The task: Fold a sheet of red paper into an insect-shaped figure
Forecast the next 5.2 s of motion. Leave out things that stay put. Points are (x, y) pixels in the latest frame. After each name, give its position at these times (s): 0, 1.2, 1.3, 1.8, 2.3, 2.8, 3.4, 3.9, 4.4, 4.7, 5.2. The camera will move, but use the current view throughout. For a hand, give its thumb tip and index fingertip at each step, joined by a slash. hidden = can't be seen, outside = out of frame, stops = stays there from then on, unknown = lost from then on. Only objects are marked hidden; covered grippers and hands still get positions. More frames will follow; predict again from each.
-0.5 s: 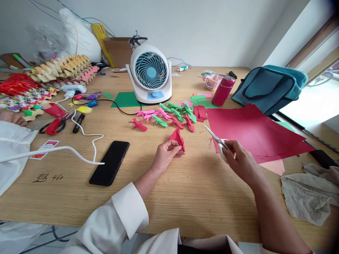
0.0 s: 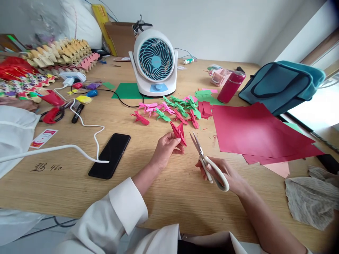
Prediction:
red folded paper figure: (179, 134) (179, 135) (179, 135) (178, 134) (178, 135) (179, 135) (178, 134) (178, 134) (179, 137) (187, 141) (199, 154)
white-handled scissors: (207, 164) (200, 168) (200, 167) (200, 167) (200, 166) (200, 167) (200, 166) (201, 166) (227, 142) (239, 145) (245, 149)
left hand: (183, 139)/(180, 140) (184, 142)/(182, 143) (184, 142)/(182, 143) (184, 142)/(182, 142) (184, 142)/(182, 143) (185, 143)/(184, 143) (184, 142)/(183, 143) (184, 143)/(182, 143) (183, 142)/(179, 141) (187, 146)/(184, 146) (198, 157)/(195, 159)
right hand: (203, 166)/(200, 171) (197, 171)/(198, 178) (196, 170)/(198, 178) (196, 170)/(199, 178) (194, 171)/(199, 177) (195, 171)/(199, 177) (194, 172)/(198, 177) (194, 170)/(199, 177) (225, 151)/(229, 154) (241, 150)/(246, 152) (199, 153)/(199, 156)

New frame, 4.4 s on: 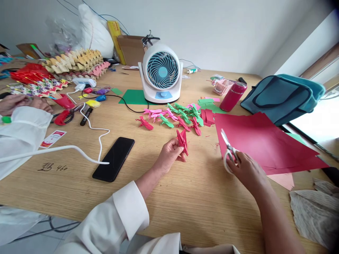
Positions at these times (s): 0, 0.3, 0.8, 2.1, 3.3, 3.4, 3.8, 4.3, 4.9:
red folded paper figure: (182, 143) (190, 147) (202, 161) (200, 160) (198, 161) (198, 161) (196, 162) (198, 159) (199, 160)
white-handled scissors: (230, 150) (242, 154) (247, 158) stops
left hand: (186, 148)/(183, 147) (190, 152)/(187, 152) (200, 164)/(197, 166) (200, 162)/(198, 165) (201, 162)/(195, 161) (201, 162)/(196, 161) (201, 163)/(195, 164) (195, 162)/(194, 164) (198, 164)/(197, 164)
right hand: (227, 159)/(232, 162) (244, 158)/(249, 161) (202, 160)/(201, 162) (202, 160)/(200, 162) (199, 161)/(199, 162) (199, 161)/(200, 163) (197, 161)/(199, 165) (197, 163)/(198, 164) (199, 161)/(202, 165)

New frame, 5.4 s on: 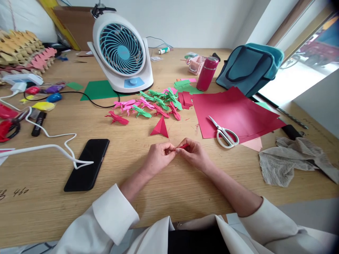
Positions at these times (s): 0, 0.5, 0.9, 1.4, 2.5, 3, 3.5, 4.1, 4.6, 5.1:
left hand: (179, 150)/(176, 155) (175, 151)/(175, 156) (176, 150)/(175, 154) (174, 152)/(174, 156) (177, 153)/(176, 153) (176, 156)/(179, 159) (176, 161)/(181, 158) (174, 164)/(180, 157) stops
right hand: (175, 149)/(179, 150) (175, 150)/(179, 151) (175, 149)/(177, 148) (180, 152)/(178, 152) (183, 152)/(183, 153) (186, 155)/(186, 157) (185, 153)/(188, 156) (182, 154)/(188, 154) (186, 153)/(189, 155) (181, 154)/(188, 155)

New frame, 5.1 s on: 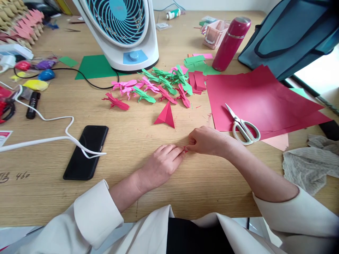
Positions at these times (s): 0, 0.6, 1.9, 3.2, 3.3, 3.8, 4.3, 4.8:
left hand: (181, 159)/(186, 154) (180, 159)/(184, 156) (180, 157)/(188, 152) (180, 158)/(186, 152) (180, 159)/(187, 152) (185, 155)/(185, 156) (192, 150)/(186, 146) (197, 149)/(184, 146)
right hand: (188, 148)/(196, 150) (192, 149)/(191, 152) (195, 160)/(190, 157) (199, 164)/(190, 157) (200, 166)/(191, 158) (202, 167)/(191, 158) (207, 142)/(204, 133) (189, 145)/(191, 146)

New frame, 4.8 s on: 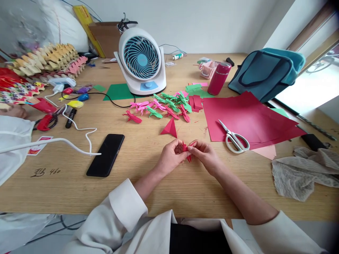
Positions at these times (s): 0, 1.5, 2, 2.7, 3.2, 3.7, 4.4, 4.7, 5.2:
red folded paper figure: (187, 151) (188, 148) (189, 148) (190, 158) stops
left hand: (194, 152)/(184, 150) (189, 149)/(185, 150) (186, 149)/(188, 147) (184, 159)/(187, 160) (186, 157)/(188, 158) (188, 157)/(187, 158) (186, 156)/(185, 158) (187, 158)/(187, 159) (187, 157)/(188, 159)
right hand: (187, 147)/(190, 150) (185, 155)/(187, 155) (189, 149)/(191, 153) (196, 158)/(195, 157) (203, 169)/(190, 161) stops

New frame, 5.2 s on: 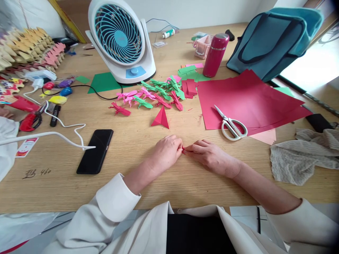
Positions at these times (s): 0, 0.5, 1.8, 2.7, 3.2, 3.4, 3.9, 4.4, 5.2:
red folded paper figure: (184, 150) (183, 149) (181, 149) (189, 146) (196, 142) (198, 141) (186, 134) stops
left hand: (180, 148)/(180, 150) (181, 151)/(180, 153) (175, 161)/(180, 153) (185, 148)/(184, 150) (192, 145)/(193, 142) (193, 143)/(192, 145) (182, 135)/(181, 139) (180, 135)/(179, 139) (181, 135)/(175, 141)
right hand: (193, 159)/(181, 154) (193, 159)/(181, 154) (191, 159)/(186, 156) (192, 151)/(192, 148) (197, 146)/(198, 148) (197, 144)/(197, 147) (182, 136)/(184, 140) stops

